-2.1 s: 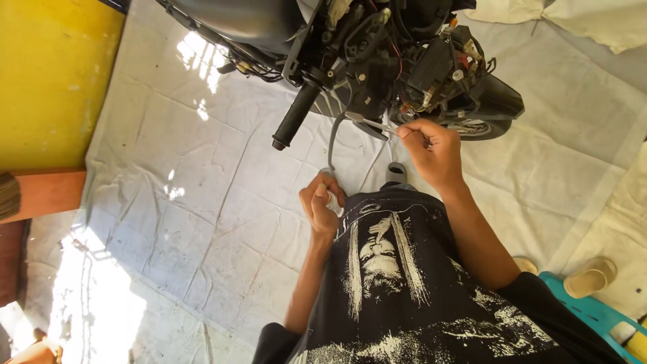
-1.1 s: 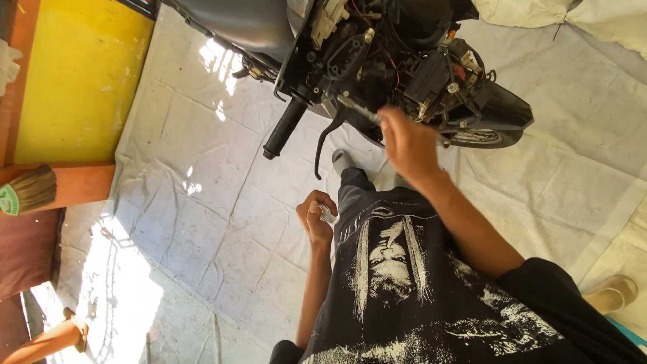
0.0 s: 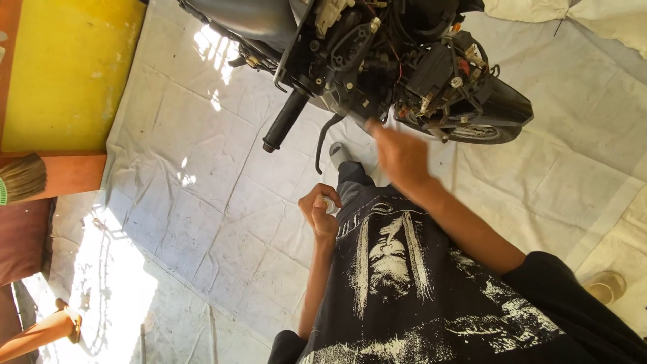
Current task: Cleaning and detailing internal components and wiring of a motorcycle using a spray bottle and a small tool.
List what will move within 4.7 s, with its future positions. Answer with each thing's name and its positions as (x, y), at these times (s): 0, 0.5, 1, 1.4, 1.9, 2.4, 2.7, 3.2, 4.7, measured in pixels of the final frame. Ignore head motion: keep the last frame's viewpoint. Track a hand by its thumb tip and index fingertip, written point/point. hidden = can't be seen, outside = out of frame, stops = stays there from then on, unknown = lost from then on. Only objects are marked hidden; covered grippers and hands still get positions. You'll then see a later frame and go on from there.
small toothbrush: (354, 115) (343, 135) (360, 112) (334, 150) (367, 106) (331, 162) (331, 157) (354, 121) (360, 95)
small clear spray bottle: (326, 204) (326, 208) (321, 209) (325, 207) (325, 205) (325, 208) (329, 210) (326, 209) (342, 208)
left hand: (325, 198)/(340, 203) (325, 204)/(341, 207) (312, 206)/(333, 207) (316, 202)/(337, 205) (315, 201)/(336, 202) (320, 203)/(336, 207) (328, 207)/(343, 209) (323, 209)/(342, 206) (341, 211)/(358, 205)
right hand: (380, 132)/(370, 130) (368, 142)/(355, 143) (382, 128)/(377, 129) (358, 158)/(344, 155) (390, 120)/(377, 113) (357, 167)/(344, 167) (353, 164)/(344, 166) (375, 132)/(375, 145) (390, 104)/(373, 100)

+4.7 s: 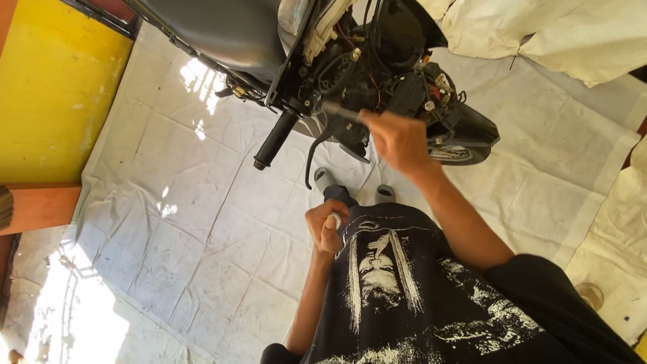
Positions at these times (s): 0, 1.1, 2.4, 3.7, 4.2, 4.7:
small toothbrush: (347, 113) (368, 102) (337, 119) (342, 126) (352, 118) (359, 129)
small clear spray bottle: (334, 219) (333, 221) (321, 212) (341, 230) (334, 212) (309, 192)
left hand: (333, 221)/(349, 217) (322, 218)/(350, 215) (288, 207)/(325, 201) (310, 209)/(335, 205) (324, 193)/(348, 214) (289, 176)/(326, 196)
right hand: (374, 120)/(359, 117) (387, 108)/(377, 112) (347, 133)/(338, 141) (347, 144)/(340, 150) (358, 132)/(350, 138) (366, 142)/(356, 147)

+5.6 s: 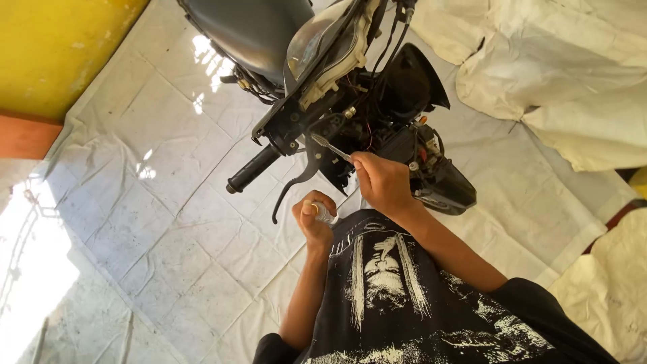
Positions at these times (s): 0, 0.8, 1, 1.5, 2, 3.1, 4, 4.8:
small toothbrush: (337, 152) (350, 133) (326, 151) (358, 124) (327, 110) (348, 86) (374, 77) (372, 77)
small clear spray bottle: (320, 211) (346, 209) (342, 206) (340, 194) (343, 189) (336, 182) (347, 174) (332, 186)
left hand: (310, 205)/(333, 212) (345, 204)/(359, 208) (330, 198)/(353, 203) (331, 185)/(352, 192) (333, 180)/(356, 190) (329, 172)/(349, 189) (348, 165)/(360, 182) (324, 175)/(344, 188)
right hand: (356, 161)/(352, 161) (366, 141)/(363, 146) (344, 158)/(343, 159) (375, 132)/(369, 139) (352, 112)/(349, 116) (361, 81)/(363, 86) (394, 79)/(392, 87) (387, 79)/(387, 88)

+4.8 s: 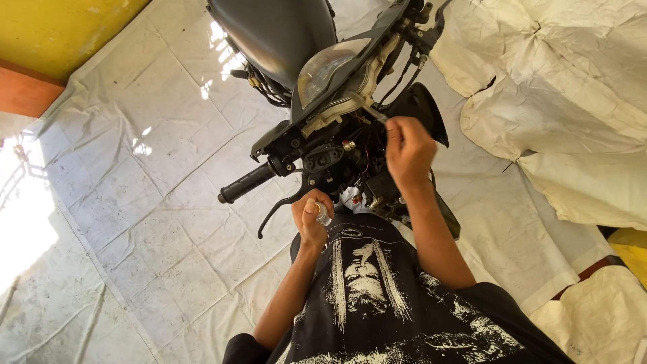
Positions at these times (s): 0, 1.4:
small toothbrush: (376, 114) (345, 129)
small clear spray bottle: (320, 212) (336, 223)
left hand: (314, 202)/(332, 215) (320, 201)/(348, 211)
right hand: (390, 120)/(389, 127) (358, 140)/(360, 141)

